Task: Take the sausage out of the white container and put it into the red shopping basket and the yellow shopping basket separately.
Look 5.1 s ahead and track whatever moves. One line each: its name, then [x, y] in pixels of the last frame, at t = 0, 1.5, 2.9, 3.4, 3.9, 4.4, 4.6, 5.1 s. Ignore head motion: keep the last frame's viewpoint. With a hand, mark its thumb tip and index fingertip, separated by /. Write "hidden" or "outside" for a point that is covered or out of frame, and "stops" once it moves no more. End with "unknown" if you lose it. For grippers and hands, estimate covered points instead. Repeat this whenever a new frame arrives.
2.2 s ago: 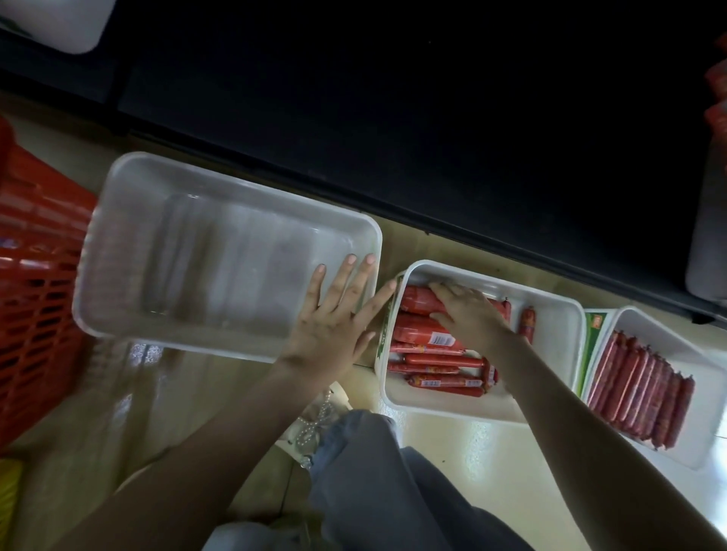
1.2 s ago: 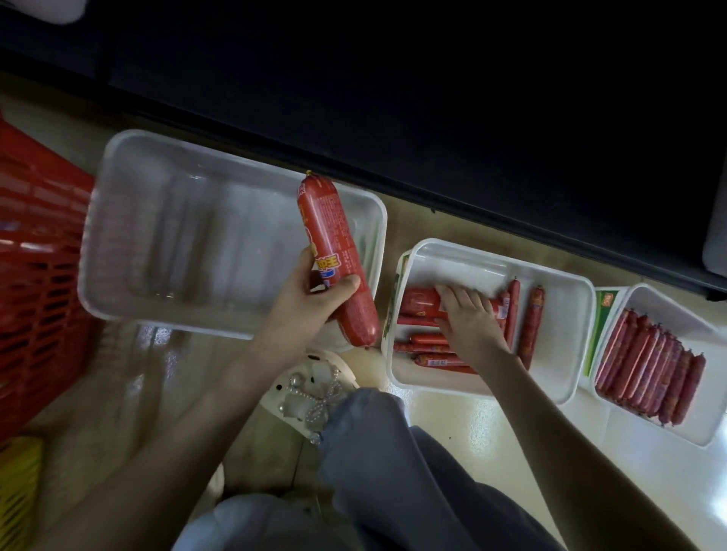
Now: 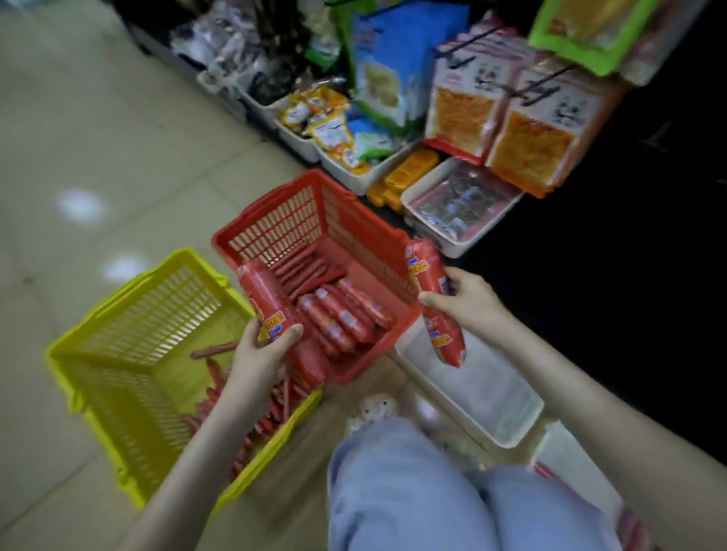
thick red sausage: [283, 323] [310, 316] stops
thick red sausage: [436, 302] [323, 307] hidden hidden hidden hidden hidden hidden
bunch of thin red sausages: [558, 502] [558, 502] [580, 474] [606, 478] outside outside outside [373, 467]
left hand: [301, 326]/[289, 313] [301, 317]/[285, 300] [572, 478]/[581, 446] [564, 461]/[582, 439] outside/[721, 427] outside outside/[721, 376] [364, 505]/[353, 354]
right hand: [418, 299]/[424, 284] [321, 322]/[328, 289] [576, 522]/[580, 467] [585, 465]/[588, 448] [725, 435]/[713, 423] outside outside/[706, 378] [354, 415]/[321, 346]

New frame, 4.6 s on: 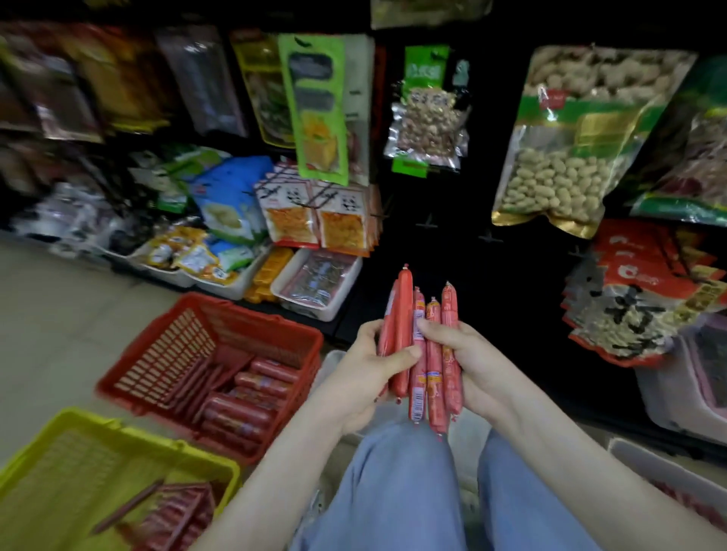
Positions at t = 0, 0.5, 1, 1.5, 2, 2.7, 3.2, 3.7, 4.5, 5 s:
bunch of thin red sausages: [421, 347] [144, 456] outside [68, 431] [82, 432] [71, 493] [109, 466] [109, 499] outside hidden
left hand: [418, 352]/[406, 324] [183, 447]/[163, 379] [73, 508]/[17, 456] [132, 425]/[127, 401] [122, 436]/[135, 413] [71, 525]/[69, 518] [135, 475]/[132, 465] [143, 498]/[118, 495] [200, 378]/[168, 357] [500, 354]/[489, 326]
right hand: [413, 325]/[396, 327] [156, 397]/[142, 380] outside [98, 381]/[76, 397] [116, 396]/[104, 391] [108, 455]/[102, 449] [121, 458]/[113, 451] [123, 491]/[126, 469] [219, 371]/[214, 330] [561, 370]/[571, 338]

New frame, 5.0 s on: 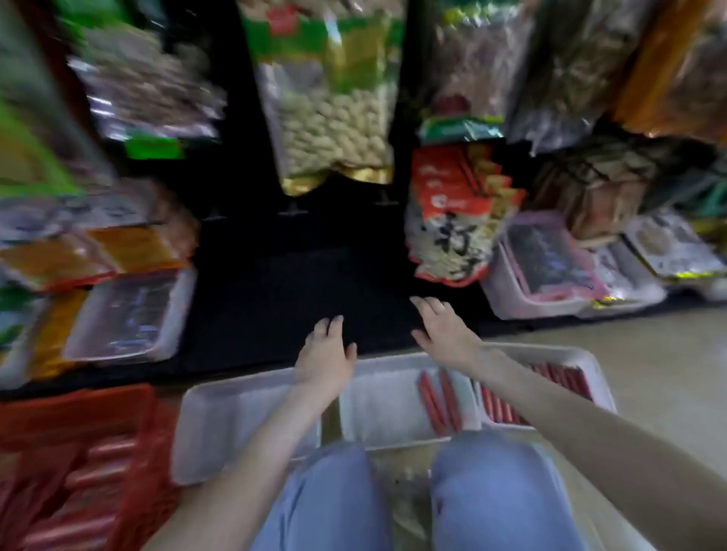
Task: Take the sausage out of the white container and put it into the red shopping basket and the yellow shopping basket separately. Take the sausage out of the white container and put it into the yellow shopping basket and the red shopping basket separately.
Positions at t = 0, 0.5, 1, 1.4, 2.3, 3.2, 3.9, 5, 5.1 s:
small bunch of thin red sausages: [432, 402] [432, 402] [424, 383] [388, 313] hidden outside outside hidden hidden
single slim red sausage: [450, 400] [456, 391] [431, 392] [375, 326] hidden outside outside hidden hidden
left hand: [352, 339]/[337, 311] [406, 403]/[416, 372] [422, 366]/[407, 355] [390, 333]/[377, 297] unknown
right hand: [413, 329]/[415, 293] [438, 392]/[449, 367] [413, 377]/[416, 367] [376, 320]/[358, 307] unknown

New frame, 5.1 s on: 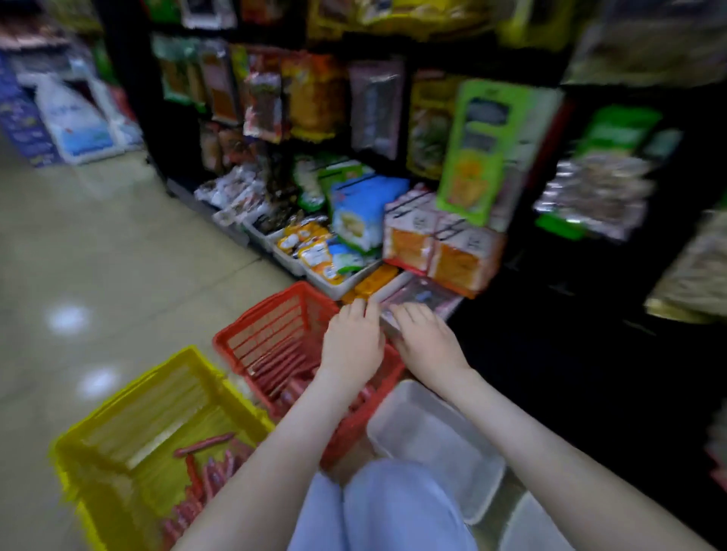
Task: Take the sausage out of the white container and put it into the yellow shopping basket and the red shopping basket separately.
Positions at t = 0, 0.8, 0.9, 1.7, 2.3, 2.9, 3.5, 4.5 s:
handful of thin red sausages: hidden outside outside outside outside outside [390, 354] [228, 473]
left hand: [388, 342]/[383, 332] outside outside outside outside outside [387, 381]/[376, 367] [243, 458]/[219, 469]
right hand: [403, 339]/[401, 319] outside outside outside outside outside [366, 351]/[358, 346] [275, 409]/[273, 392]

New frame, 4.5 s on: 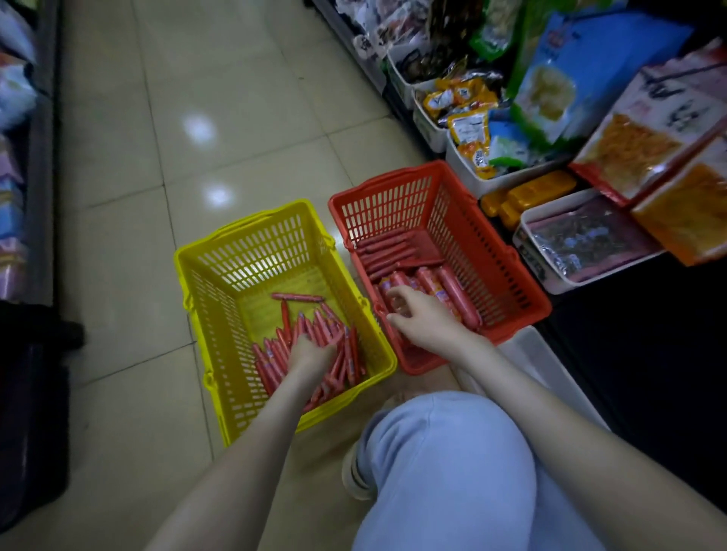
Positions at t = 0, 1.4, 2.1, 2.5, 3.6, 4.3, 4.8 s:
left hand: [336, 344]/[310, 341] outside outside outside outside outside outside
right hand: [387, 316]/[386, 293] outside outside outside outside outside outside

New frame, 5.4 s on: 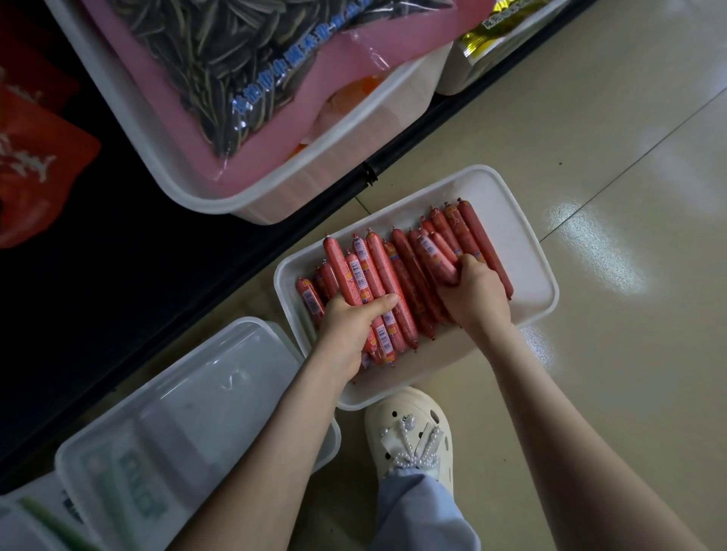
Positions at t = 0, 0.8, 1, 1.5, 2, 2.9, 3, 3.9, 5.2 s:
bunch of thin red sausages: [370, 295] hidden hidden hidden hidden outside outside outside hidden
bunch of thin red sausages: [445, 266] hidden hidden hidden hidden outside outside outside hidden

